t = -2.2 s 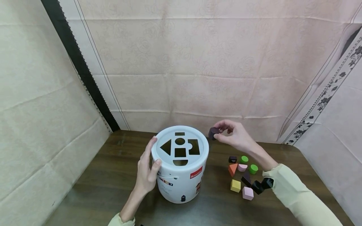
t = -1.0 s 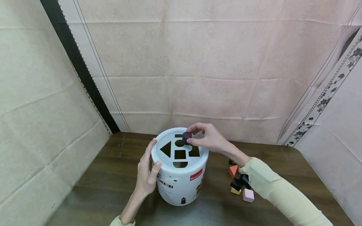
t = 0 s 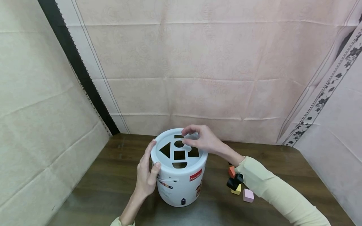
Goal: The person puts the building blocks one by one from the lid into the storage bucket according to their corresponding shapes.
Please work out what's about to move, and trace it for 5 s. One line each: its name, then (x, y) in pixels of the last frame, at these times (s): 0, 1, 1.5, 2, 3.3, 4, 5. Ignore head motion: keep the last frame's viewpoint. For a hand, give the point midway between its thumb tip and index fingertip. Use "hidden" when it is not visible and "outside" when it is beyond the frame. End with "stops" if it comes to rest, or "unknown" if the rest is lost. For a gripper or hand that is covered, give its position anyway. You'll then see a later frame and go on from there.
pink cube block: (248, 195) (248, 195) (248, 195) (248, 195) (249, 195) (249, 188) (242, 167)
right hand: (182, 138) (242, 156) (254, 176) (254, 189) (249, 195) (251, 187) (243, 167)

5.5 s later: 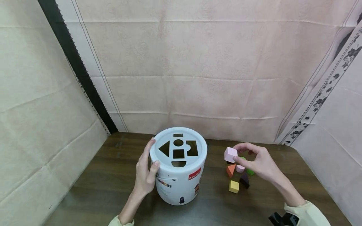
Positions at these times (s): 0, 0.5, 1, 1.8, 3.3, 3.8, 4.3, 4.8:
pink cube block: (231, 154) (217, 148) (202, 146) (184, 148) hidden hidden hidden hidden
right hand: (232, 155) (219, 148) (204, 147) (186, 148) (209, 138) (237, 147) (255, 155) (259, 161)

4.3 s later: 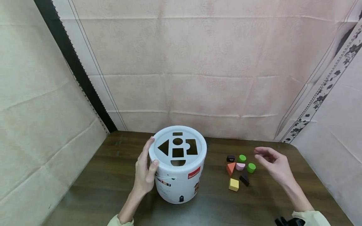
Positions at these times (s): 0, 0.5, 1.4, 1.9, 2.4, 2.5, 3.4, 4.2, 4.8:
green cylinder block: (251, 168) (251, 168) (251, 168) (251, 168) (251, 167) (251, 168) (251, 167) (249, 161) (245, 156)
right hand: (255, 153) (259, 159) (255, 167) (253, 167) (251, 168) (251, 168) (250, 167) (249, 161) (245, 155)

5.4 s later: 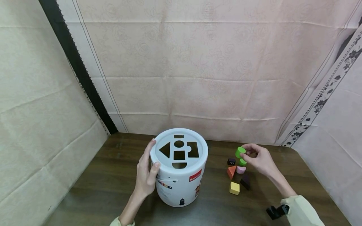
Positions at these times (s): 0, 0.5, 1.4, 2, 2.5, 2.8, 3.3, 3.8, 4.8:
green cylinder block: (240, 153) (235, 148) (219, 138) (206, 136) (196, 137) (190, 139) (182, 139) (179, 141) hidden
right hand: (240, 152) (234, 147) (217, 138) (205, 136) (195, 137) (189, 138) (182, 139) (179, 139) (230, 141)

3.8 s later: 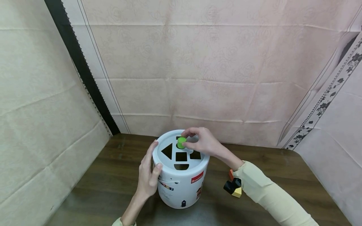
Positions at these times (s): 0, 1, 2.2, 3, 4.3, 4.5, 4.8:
right hand: (181, 141) (232, 143) (253, 180) (251, 183) (248, 183) (249, 182) (249, 180)

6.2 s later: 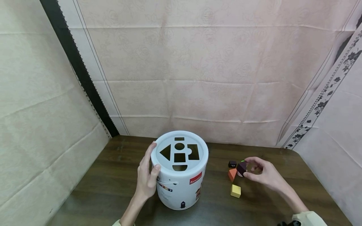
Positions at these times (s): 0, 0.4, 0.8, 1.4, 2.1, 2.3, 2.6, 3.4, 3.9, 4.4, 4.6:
dark purple triangular block: (242, 168) (238, 163) (234, 157) (222, 148) (203, 143) (196, 143) (188, 144) (171, 146) (166, 148) hidden hidden
right hand: (243, 167) (240, 163) (235, 158) (224, 146) (205, 143) (198, 143) (190, 144) (173, 146) (167, 148) (180, 140) (198, 133)

